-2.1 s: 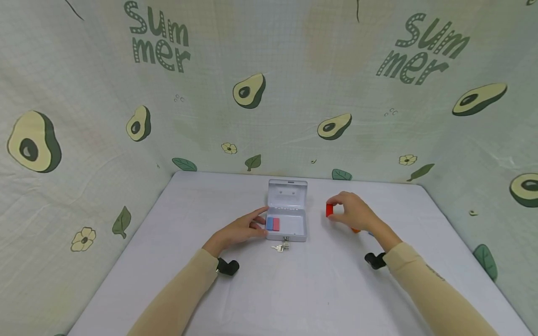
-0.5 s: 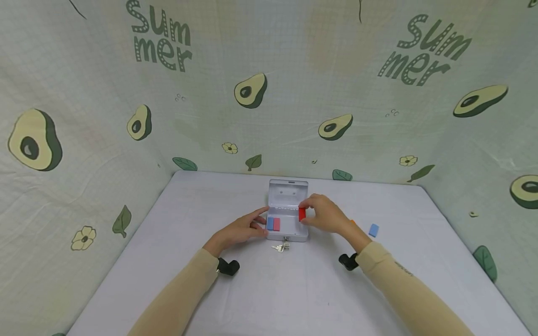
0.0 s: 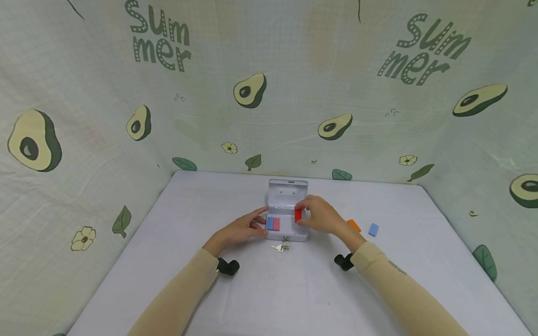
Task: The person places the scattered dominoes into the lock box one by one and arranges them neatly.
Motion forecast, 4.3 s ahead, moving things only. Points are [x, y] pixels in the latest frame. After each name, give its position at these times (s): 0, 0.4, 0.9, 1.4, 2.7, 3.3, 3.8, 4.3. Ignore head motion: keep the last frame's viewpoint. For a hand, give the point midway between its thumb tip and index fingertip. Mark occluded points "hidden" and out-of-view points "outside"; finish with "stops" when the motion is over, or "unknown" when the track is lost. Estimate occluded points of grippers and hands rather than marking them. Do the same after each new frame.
red domino: [298, 216] [294, 216] [291, 219] [289, 220] [284, 222] stops
right hand: [298, 219] [293, 220] [291, 222] [288, 223] [283, 226] stops

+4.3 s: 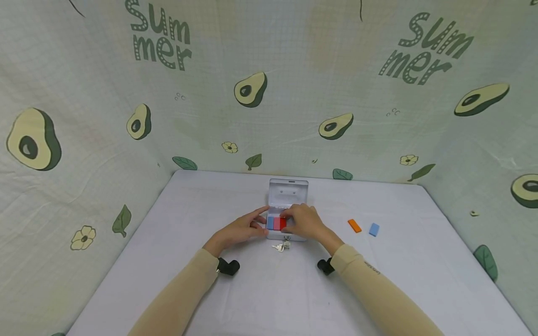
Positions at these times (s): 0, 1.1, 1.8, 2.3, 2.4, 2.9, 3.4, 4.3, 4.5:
right hand: [283, 227] [289, 224] [305, 219] [326, 219] [327, 219] [341, 223] [348, 227] [355, 232] [356, 232]

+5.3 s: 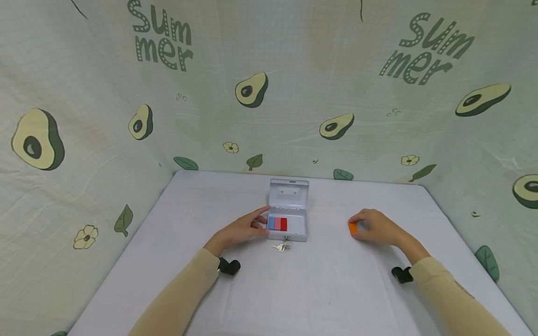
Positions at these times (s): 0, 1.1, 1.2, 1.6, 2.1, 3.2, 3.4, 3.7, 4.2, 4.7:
orange domino: [353, 229] [337, 223] [335, 222] [326, 219] [313, 216] [299, 218] [297, 219] [296, 219] [293, 220] [292, 221]
right hand: [355, 232] [338, 226] [336, 225] [327, 222] [315, 219] [299, 221] [297, 222] [295, 223] stops

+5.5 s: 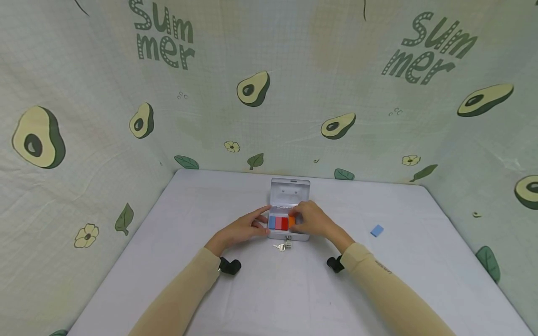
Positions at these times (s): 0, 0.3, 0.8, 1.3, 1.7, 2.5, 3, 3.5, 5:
right hand: [291, 226] [290, 226] [290, 227] [290, 228] [290, 228] [293, 223] [313, 218] [342, 219] [383, 236]

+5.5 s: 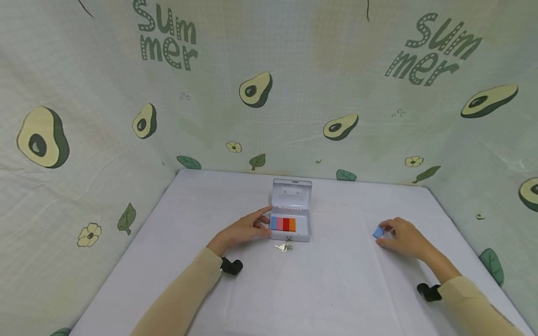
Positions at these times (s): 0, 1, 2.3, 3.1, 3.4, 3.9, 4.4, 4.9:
light blue domino: [379, 232] [367, 229] [328, 218] [306, 219] [304, 220] [300, 223] stops
right hand: [384, 238] [372, 234] [331, 221] [308, 221] [305, 224] [302, 226] stops

